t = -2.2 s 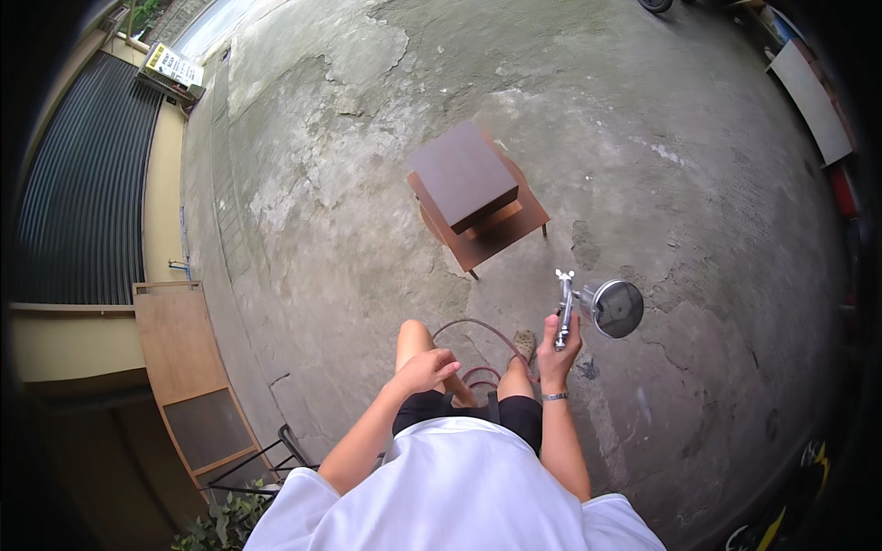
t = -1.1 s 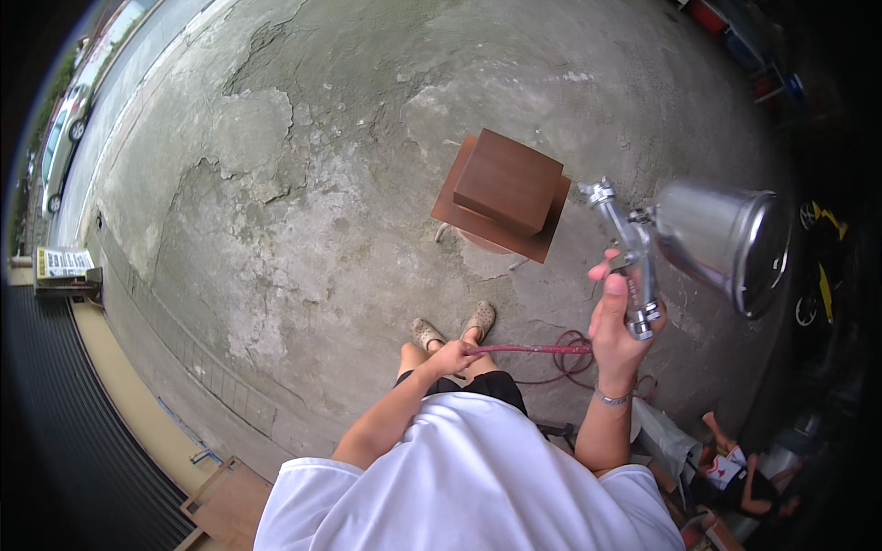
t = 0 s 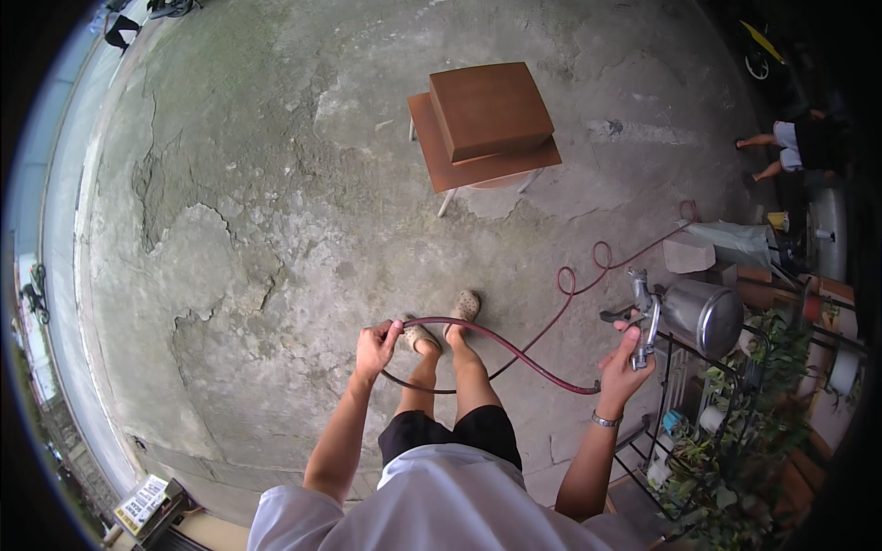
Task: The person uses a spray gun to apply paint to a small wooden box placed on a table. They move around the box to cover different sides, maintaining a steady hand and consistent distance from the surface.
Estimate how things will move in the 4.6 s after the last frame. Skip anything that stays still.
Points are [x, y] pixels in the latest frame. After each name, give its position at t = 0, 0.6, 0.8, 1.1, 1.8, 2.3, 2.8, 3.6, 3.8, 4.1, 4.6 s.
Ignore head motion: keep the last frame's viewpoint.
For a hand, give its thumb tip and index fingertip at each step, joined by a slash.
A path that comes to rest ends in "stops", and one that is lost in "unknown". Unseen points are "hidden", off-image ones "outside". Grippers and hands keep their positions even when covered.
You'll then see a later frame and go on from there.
silver paint spray gun with cup: [671, 309] [619, 245] [591, 246] [604, 237] [619, 231] [541, 211] [510, 206] [540, 199] [510, 206] [490, 206] [541, 209]
red air hose: [475, 328] [479, 279] [481, 310] [483, 272] [479, 253] [444, 251] [431, 246] [442, 249] [428, 253] [423, 257] [437, 249]
left hand: [400, 323]/[395, 335] [431, 287]/[422, 292] [442, 323]/[427, 329] [442, 277]/[436, 285] [426, 254]/[417, 265] [382, 269]/[385, 284] [386, 260]/[388, 255] [392, 267]/[393, 266] [377, 278]/[380, 277] [372, 287]/[376, 286] [382, 283]/[383, 280]
right hand: [633, 326]/[626, 318] [596, 256]/[595, 253] [573, 256]/[572, 253] [588, 244]/[589, 240] [606, 231]/[606, 226] [524, 230]/[520, 233] [490, 229]/[492, 228] [528, 215]/[522, 219] [491, 227]/[491, 232] [469, 233]/[473, 232] [521, 214]/[519, 211]

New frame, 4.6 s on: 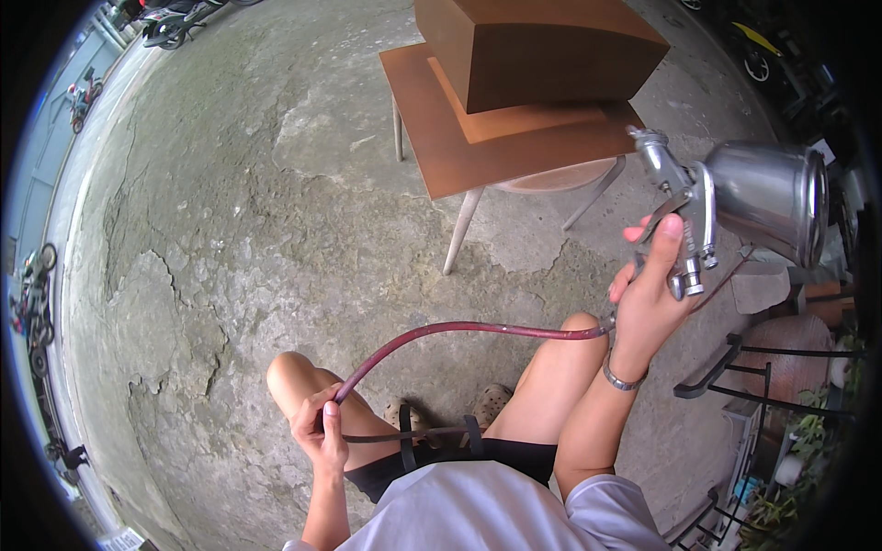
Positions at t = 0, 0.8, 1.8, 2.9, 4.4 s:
silver paint spray gun with cup: [708, 196] [675, 155] [633, 185] [790, 167] [786, 144]
red air hose: [441, 328] [448, 321] [421, 345] [531, 301] [547, 305]
left hand: [329, 399]/[334, 392] [346, 399]/[348, 388] [317, 420]/[324, 411] [420, 403]/[417, 383] [430, 411]/[427, 390]
right hand: [666, 215]/[643, 218] [638, 190]/[623, 205] [586, 251]/[577, 266] [768, 157]/[743, 167] [768, 137]/[743, 153]

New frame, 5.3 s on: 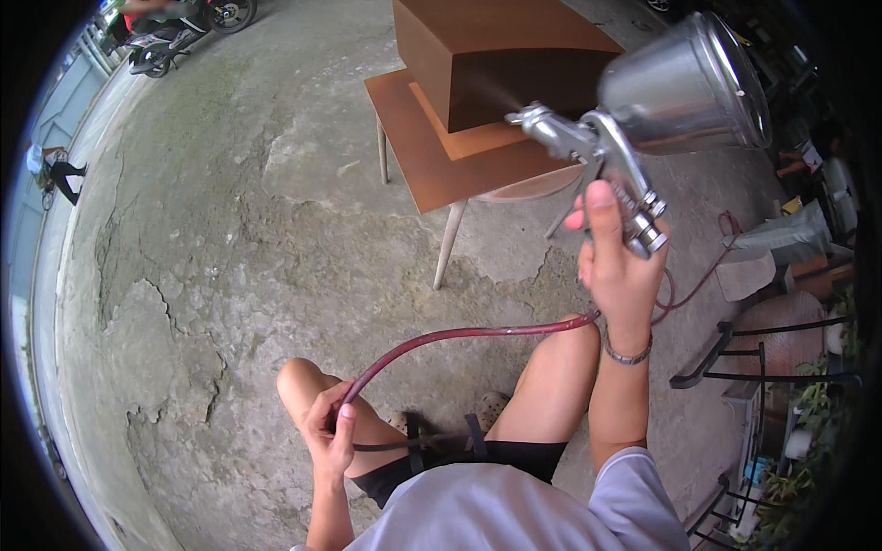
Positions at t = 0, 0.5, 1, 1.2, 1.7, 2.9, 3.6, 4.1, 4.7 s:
silver paint spray gun with cup: [616, 135] [724, 174] [580, 196] [531, 225] [625, 165] [532, 228] [706, 164] [622, 182] [656, 157]
red air hose: [441, 335] [499, 317] [417, 360] [404, 367] [446, 339] [401, 371] [519, 312] [439, 356] [473, 336]
left hand: [349, 402]/[349, 385] [422, 403]/[415, 373] [326, 429]/[328, 415] [322, 428]/[324, 415] [368, 416]/[362, 397] [331, 450]/[327, 433] [448, 420]/[437, 393] [357, 445]/[351, 422] [404, 438]/[392, 410]
right hand: [595, 189]/[584, 191] [704, 171]/[683, 184] [546, 257]/[544, 270] [497, 307]/[501, 301] [602, 195]/[590, 216] [492, 300]/[503, 292] [688, 165]/[668, 181] [594, 230]/[583, 253] [632, 181]/[617, 204]

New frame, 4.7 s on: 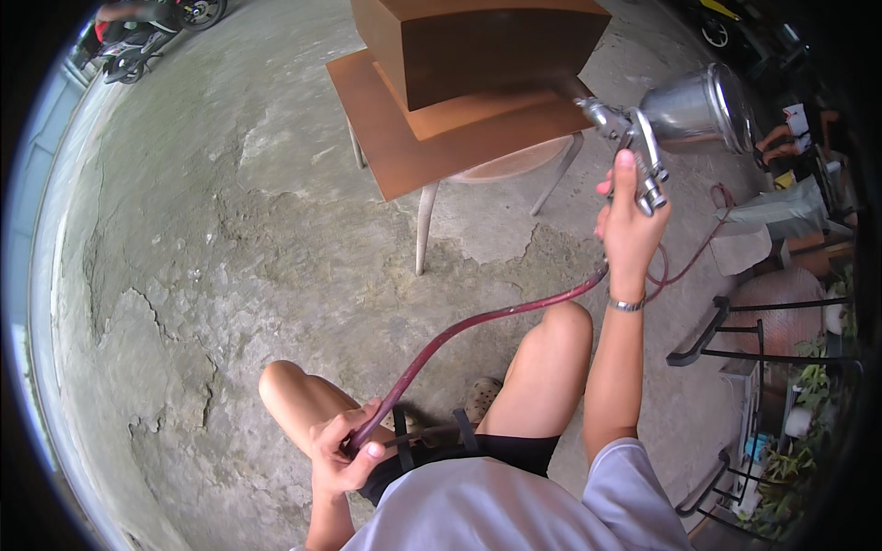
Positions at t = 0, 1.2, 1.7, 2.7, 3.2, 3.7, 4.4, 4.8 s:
silver paint spray gun with cup: [648, 127] [640, 122] [715, 112] [703, 83] [764, 190] hidden hidden hidden
red air hose: [452, 331] [428, 339] [472, 307] [467, 307] [491, 336] [532, 534] [749, 341] [772, 264]
left hand: [384, 443]/[371, 413] [345, 441]/[341, 413] [394, 413]/[386, 381] [376, 413]/[369, 383] [422, 369]/[414, 369] outside/[447, 540] [718, 326]/[694, 324] [747, 259]/[732, 259]
right hand: [622, 155]/[606, 179] [617, 157]/[599, 183] [698, 123]/[674, 140] [685, 97]/[661, 123] [749, 212]/[717, 206] unknown

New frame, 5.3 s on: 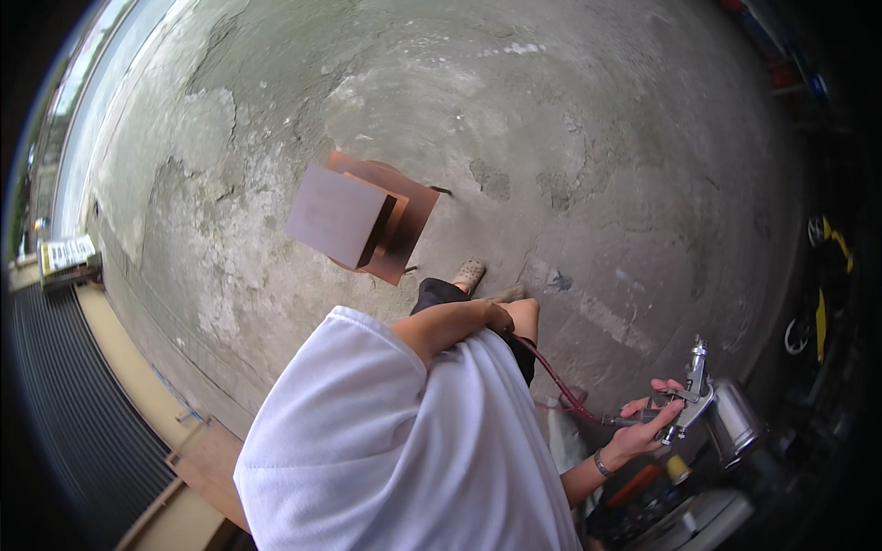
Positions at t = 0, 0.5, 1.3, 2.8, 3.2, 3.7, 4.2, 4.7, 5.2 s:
silver paint spray gun with cup: [710, 404] [790, 102] outside outside outside [167, 110] [186, 209] [227, 201] [271, 155]
red air hose: [544, 364] [646, 195] [529, 23] outside [380, 18] [324, 46] [312, 117] [338, 115] [347, 85]
left hand: [501, 343]/[503, 336] [614, 195]/[605, 190] [519, 46]/[514, 63] [443, 14]/[445, 24] [420, 32]/[428, 39] [371, 39]/[377, 36] [357, 106]/[364, 92] [379, 94]/[388, 85] [393, 83]/[397, 79]
right hand: [685, 402]/[680, 381] [773, 112]/[756, 106] outside outside outside [177, 95]/[184, 98] [193, 199]/[201, 205] [232, 192]/[240, 200] [268, 135]/[280, 146]

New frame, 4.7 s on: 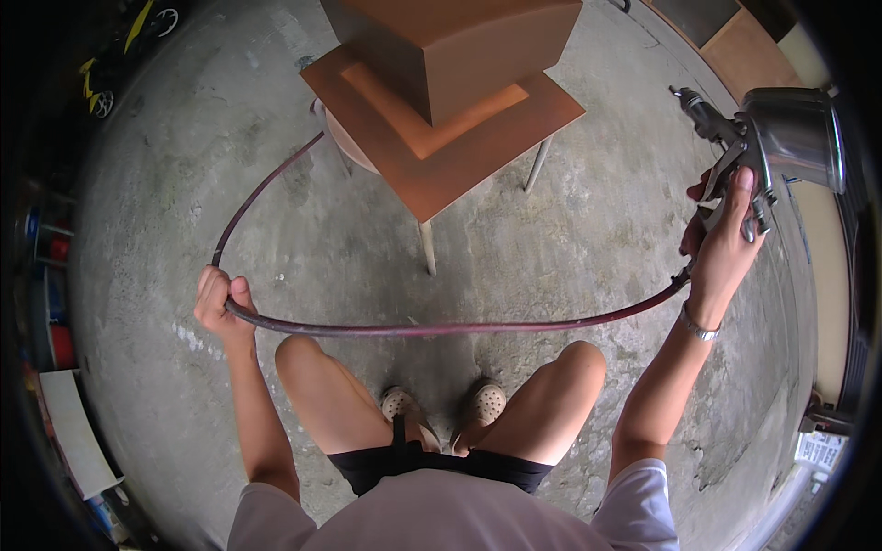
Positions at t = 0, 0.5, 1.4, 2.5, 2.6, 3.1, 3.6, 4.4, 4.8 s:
silver paint spray gun with cup: [751, 145] [600, 179] [708, 94] [709, 74] [723, 85] [653, 143] [622, 141] [657, 144] [576, 219]
red air hose: [386, 331] [334, 394] [374, 345] [379, 332] [385, 321] [352, 382] [345, 389] [355, 379] [363, 362]
left hand: [240, 268]/[231, 293] [216, 284]/[223, 304] [252, 284]/[249, 306] [268, 288]/[255, 315] [274, 289]/[259, 317] [240, 299]/[241, 317] [237, 300]/[240, 318] [247, 299]/[246, 318] unknown
right hand: [741, 169]/[714, 169] [597, 272]/[560, 246] [698, 115]/[669, 137] [689, 81]/[664, 109] [700, 86]/[676, 110] [633, 191]/[611, 190] [588, 204]/[576, 216] [644, 180]/[622, 187] [557, 292]/[548, 297]

